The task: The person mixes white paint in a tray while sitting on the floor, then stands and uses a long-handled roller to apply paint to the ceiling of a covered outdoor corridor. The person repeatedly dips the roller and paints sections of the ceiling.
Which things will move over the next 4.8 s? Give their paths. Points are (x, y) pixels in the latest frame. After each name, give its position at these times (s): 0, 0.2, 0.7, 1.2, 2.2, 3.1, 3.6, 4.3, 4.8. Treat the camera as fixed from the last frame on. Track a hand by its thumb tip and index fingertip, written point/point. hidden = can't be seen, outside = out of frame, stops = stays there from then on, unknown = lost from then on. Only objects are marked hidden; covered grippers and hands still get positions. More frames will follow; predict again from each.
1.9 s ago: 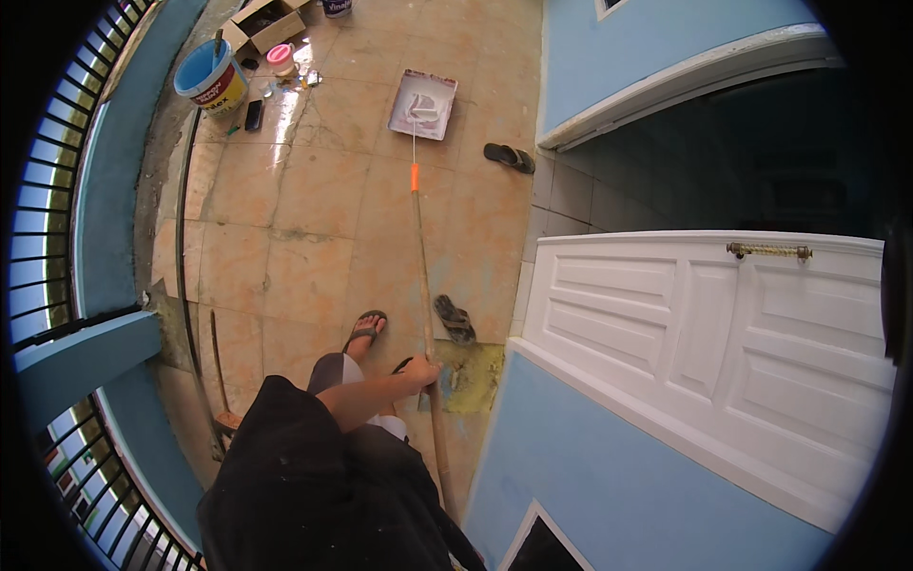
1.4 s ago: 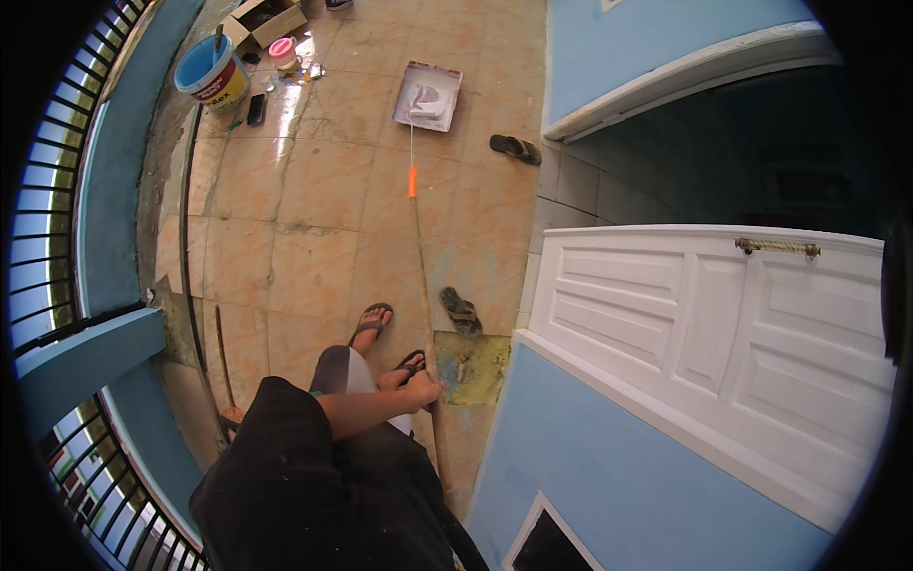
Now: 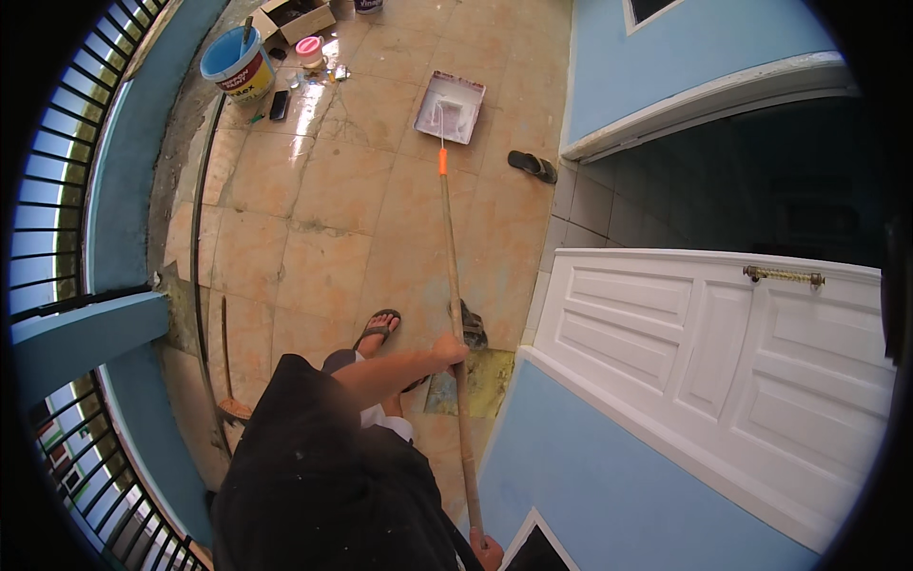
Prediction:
paint roller on a long wooden pole: (455, 297) (453, 321) (445, 296) (436, 328) (387, 294) (370, 297) (375, 329) (402, 355) outside
left hand: (467, 349)/(455, 354) (466, 389)/(458, 392) (461, 346)/(451, 353) (451, 387)/(439, 391) (384, 343)/(374, 343) (373, 324)/(363, 328) (376, 382)/(364, 379) (421, 391)/(416, 374) outside/(438, 570)
right hand: (479, 539)/(475, 548) (486, 566)/(484, 568) (476, 535)/(475, 539) (460, 561)/(462, 559) (358, 534)/(357, 537) (323, 510)/(329, 516) (350, 528)/(355, 533) (392, 481)/(397, 481) (403, 568)/(408, 562)

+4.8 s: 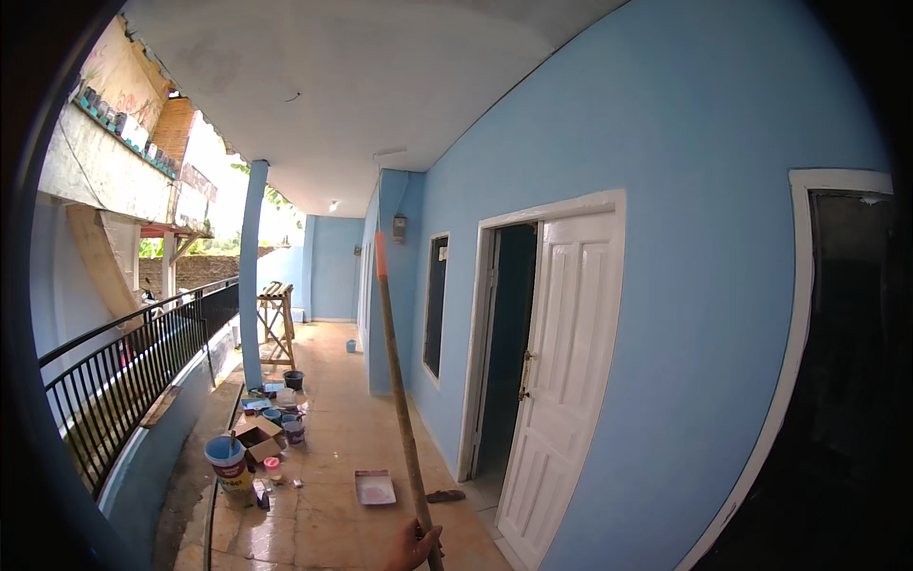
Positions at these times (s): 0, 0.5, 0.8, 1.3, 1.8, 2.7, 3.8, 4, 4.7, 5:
paint roller on a long wooden pole: (401, 407) (383, 344) (359, 335) (232, 338) (124, 276) (199, 278) (239, 258) (219, 250) (206, 266) (243, 277)
left hand: (438, 533)/(435, 533) (413, 451)/(411, 460) (391, 441)/(388, 448) (277, 443)/(274, 449) (150, 312)/(148, 325) (216, 321)/(209, 322) (227, 264)/(207, 251) (205, 256)/(188, 244) (229, 301)/(194, 276) (261, 305)/(231, 291)
right hand: outside outside outside outside outside (394, 529)/(397, 531) (359, 445)/(351, 442) (335, 440)/(329, 437) (336, 462)/(326, 462) (371, 483)/(375, 482)

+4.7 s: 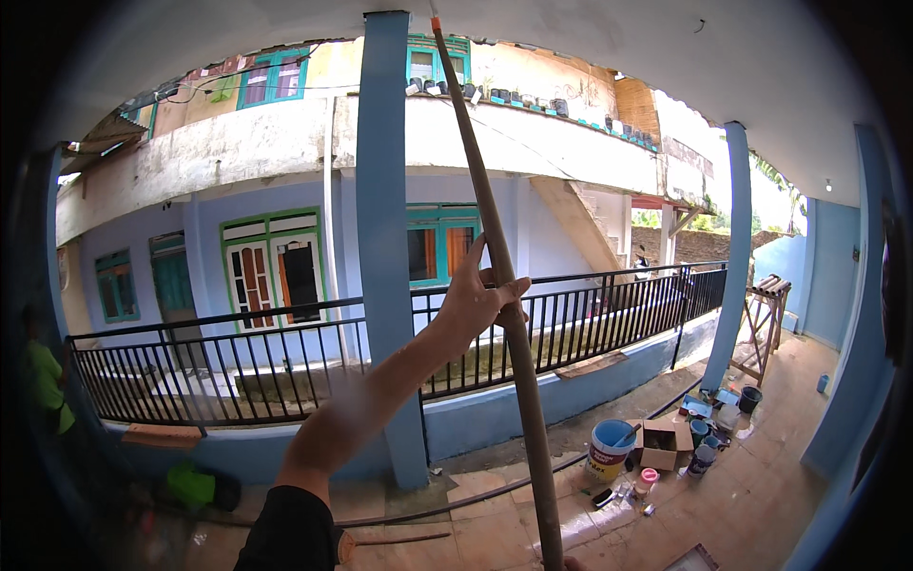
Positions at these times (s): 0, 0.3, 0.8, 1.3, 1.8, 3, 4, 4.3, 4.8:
paint roller on a long wooden pole: (492, 228) (525, 250) (489, 223) (387, 207) (413, 213) (423, 215) (382, 237) (386, 224) (432, 203)
left hand: (528, 286)/(493, 241) (558, 306)/(521, 270) (518, 258)/(488, 233) (416, 239)/(421, 220) (392, 288)/(387, 276) (371, 317)/(383, 321) (334, 365)/(366, 374) (316, 366)/(341, 368) (335, 385)/(357, 389)
right hand: outside/(548, 562) outside outside outside (395, 481)/(410, 487) (384, 473)/(396, 477) (327, 509)/(336, 509) (329, 484)/(340, 487) (393, 438)/(404, 441)

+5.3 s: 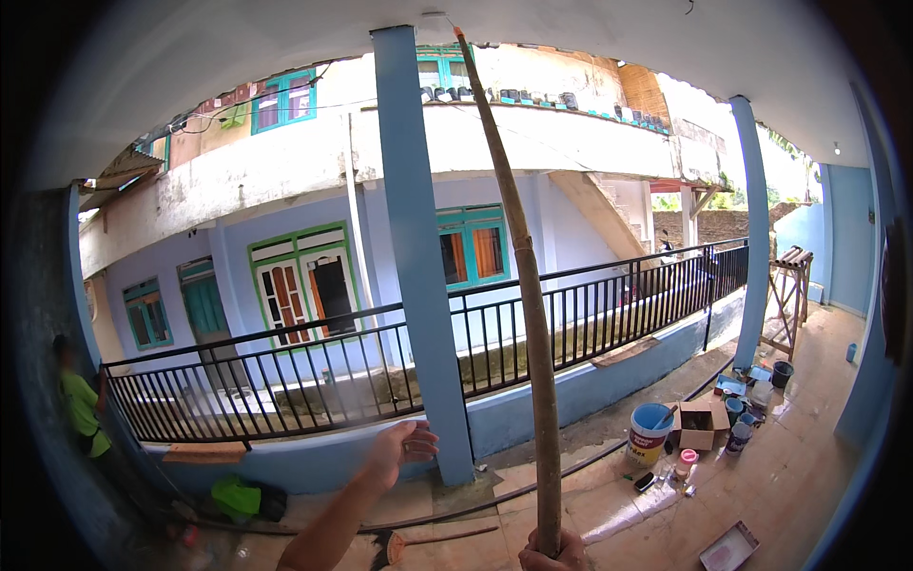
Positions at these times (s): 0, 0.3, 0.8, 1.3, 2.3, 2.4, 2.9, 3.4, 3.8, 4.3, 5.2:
paint roller on a long wooden pole: (522, 246) (492, 207) (524, 251) (554, 229) (599, 265) (599, 280) (601, 242) (559, 216) (607, 254) (604, 251) (599, 255)
left hand: (410, 422)/(427, 426) (402, 477)/(418, 480) (407, 520)/(420, 525) outside (533, 529)/(539, 529) (587, 474)/(594, 463) (632, 319)/(624, 314) (586, 276)/(578, 275) (647, 351)/(634, 347) (645, 352)/(630, 342) (636, 353)/(623, 348)
right hand: (522, 546)/(537, 549) (499, 464)/(513, 461) (508, 556)/(524, 557) (562, 516)/(573, 513) (608, 558)/(618, 560) outside (599, 507)/(612, 511) (568, 427)/(578, 424) (605, 519)/(614, 521) (586, 550)/(595, 551) (584, 520)/(592, 520)

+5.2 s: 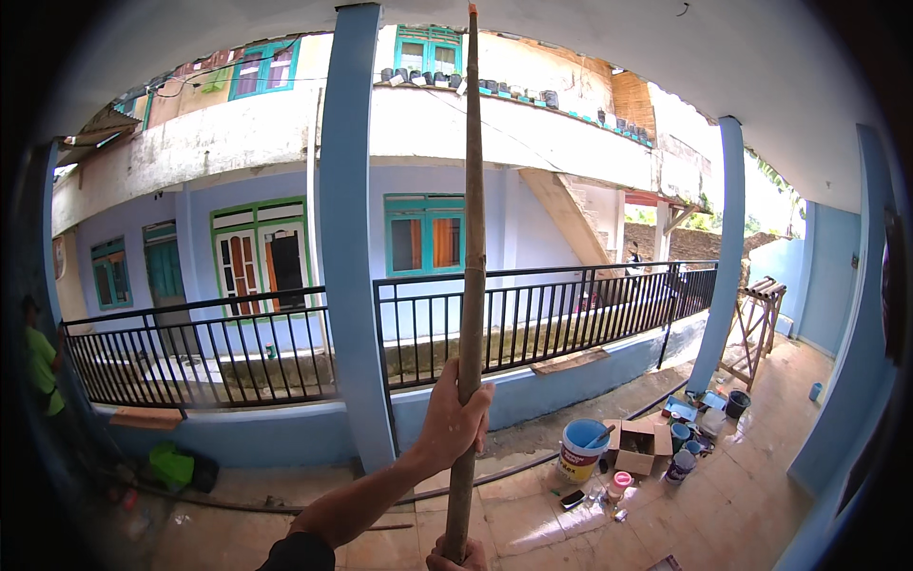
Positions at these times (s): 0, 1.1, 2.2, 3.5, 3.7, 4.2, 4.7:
paint roller on a long wooden pole: (474, 260) (489, 248) (511, 269) outside outside outside outside
left hand: (493, 387)/(481, 377) (508, 346)/(498, 342) (520, 308)/(506, 299) outside outside outside outside
right hand: (425, 554)/(437, 556) (459, 499)/(472, 502) (465, 532)/(479, 536) outside outside outside unknown

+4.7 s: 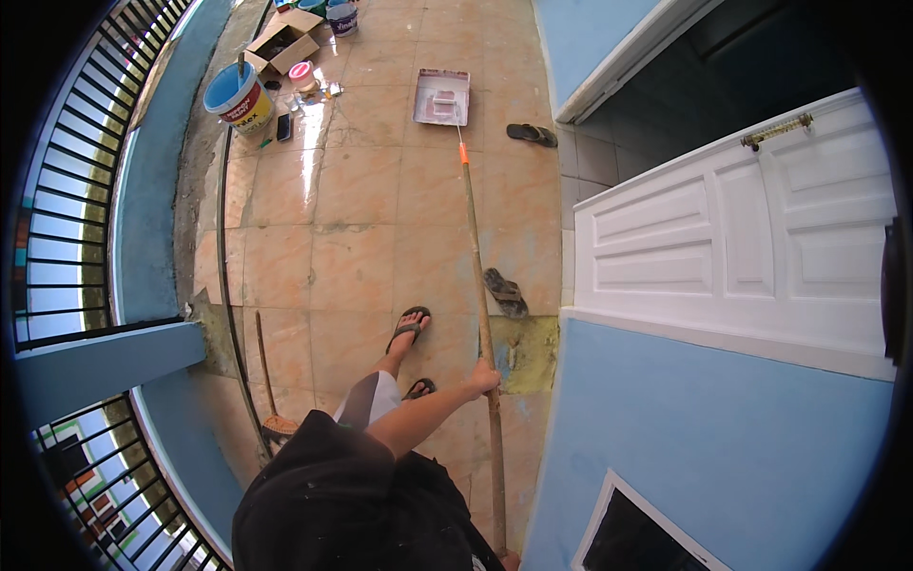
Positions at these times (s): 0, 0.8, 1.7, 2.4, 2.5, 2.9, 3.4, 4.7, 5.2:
paint roller on a long wooden pole: (479, 297) (481, 304) (479, 286) (480, 283) (482, 276) (491, 326) (473, 236) hidden hidden
left hand: (498, 375)/(489, 369) (498, 367)/(489, 371) (499, 347)/(486, 345) (504, 347)/(490, 350) (504, 342)/(491, 345) (514, 406)/(504, 403) (522, 403)/(501, 386) unknown
right hand: (484, 543)/(491, 546) (486, 541)/(493, 543) (491, 528)/(500, 532) (501, 527)/(509, 527) (502, 525)/(510, 525) (517, 513)/(524, 515) (516, 462)/(522, 460) (467, 525)/(470, 496) outside/(464, 548)

